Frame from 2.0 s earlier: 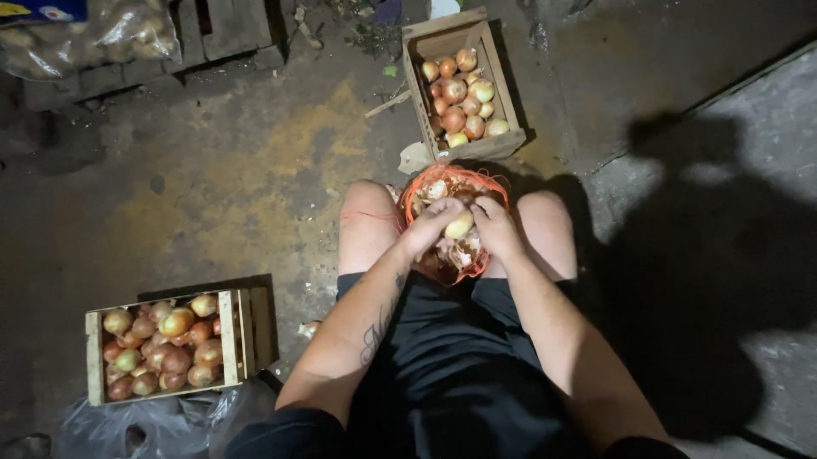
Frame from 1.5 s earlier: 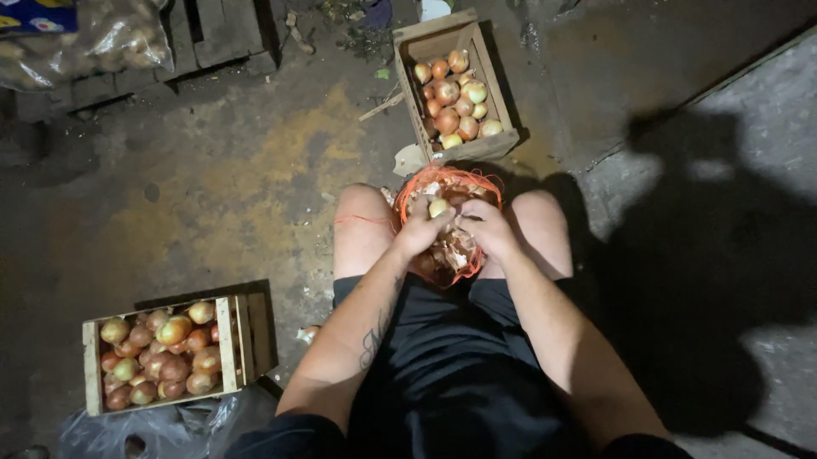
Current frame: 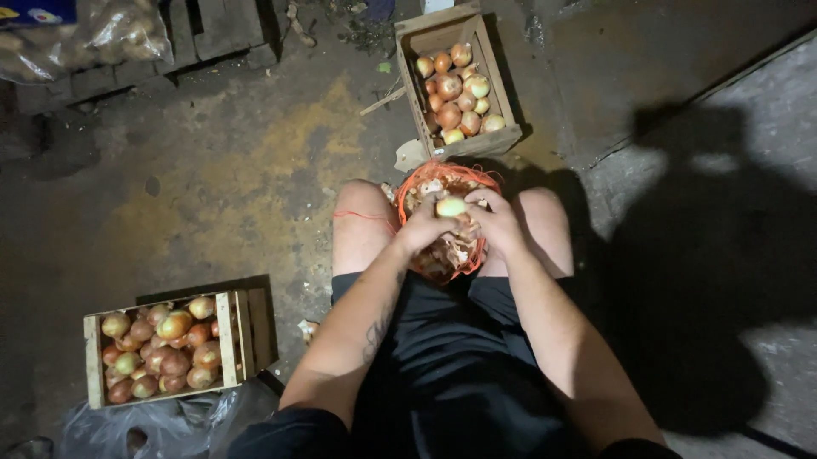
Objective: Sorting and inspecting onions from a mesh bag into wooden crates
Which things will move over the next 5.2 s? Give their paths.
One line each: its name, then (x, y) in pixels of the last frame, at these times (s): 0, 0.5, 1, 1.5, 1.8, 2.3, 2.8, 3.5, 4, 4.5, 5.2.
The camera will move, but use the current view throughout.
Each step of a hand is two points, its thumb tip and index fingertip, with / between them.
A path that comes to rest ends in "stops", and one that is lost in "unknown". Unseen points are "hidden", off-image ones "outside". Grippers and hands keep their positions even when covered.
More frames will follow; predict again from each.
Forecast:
pale yellow onion: (451, 207) (443, 214) (498, 172) (442, 133) stops
left hand: (461, 224)/(449, 198) (444, 185)/(426, 197) (456, 232)/(456, 213) (452, 249)/(447, 242) (463, 210)/(459, 193) (467, 182)/(461, 203) (443, 207)/(449, 225) (451, 203)/(451, 222) (455, 205)/(454, 204) (452, 211)/(446, 204) (448, 212)/(445, 211)
right hand: (463, 206)/(464, 198) (451, 245)/(458, 196) (515, 155)/(499, 167) (476, 220)/(484, 192) (476, 217)/(480, 191) (441, 218)/(458, 213) (447, 219)/(459, 198) (453, 207)/(457, 210) (452, 215)/(460, 192) (453, 228)/(458, 188) (446, 232)/(455, 192)

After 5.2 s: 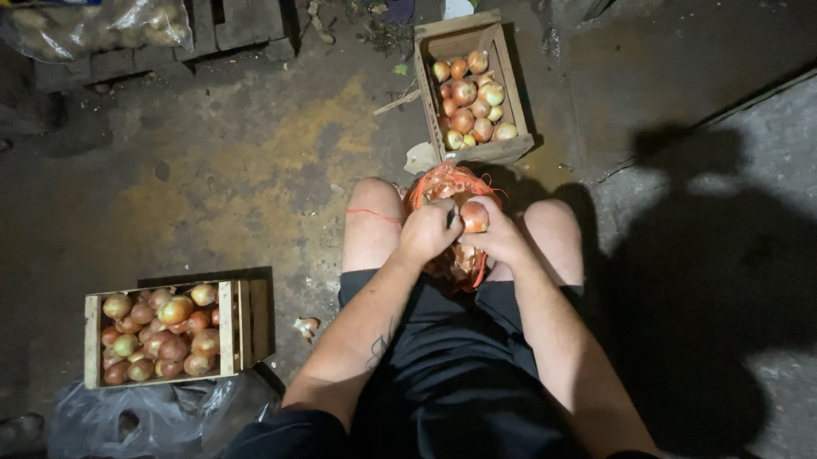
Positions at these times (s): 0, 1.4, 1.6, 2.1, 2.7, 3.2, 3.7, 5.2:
reddish-brown onion: (474, 217) (472, 214) (473, 216) (471, 218) (472, 217) (459, 226) (459, 226) (478, 217)
left hand: (458, 217)/(454, 217) (460, 201)/(464, 206) (459, 207)/(459, 209) (461, 220)/(457, 213) (454, 209)/(450, 209) (463, 206)/(463, 203) (462, 206)/(465, 211) (481, 239)/(482, 201)
right hand: (454, 238)/(465, 198) (457, 236)/(467, 193) (461, 237)/(466, 192) (463, 243)/(465, 196) (462, 240)/(467, 194) (460, 221)/(464, 198) (461, 221)/(467, 207) (487, 216)/(489, 196)

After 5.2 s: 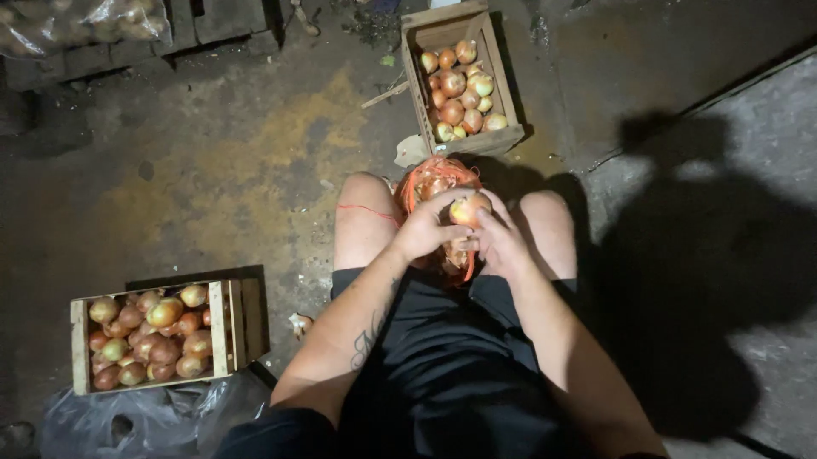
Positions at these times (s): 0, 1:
left hand: (473, 232)/(474, 194) (477, 227)/(457, 219)

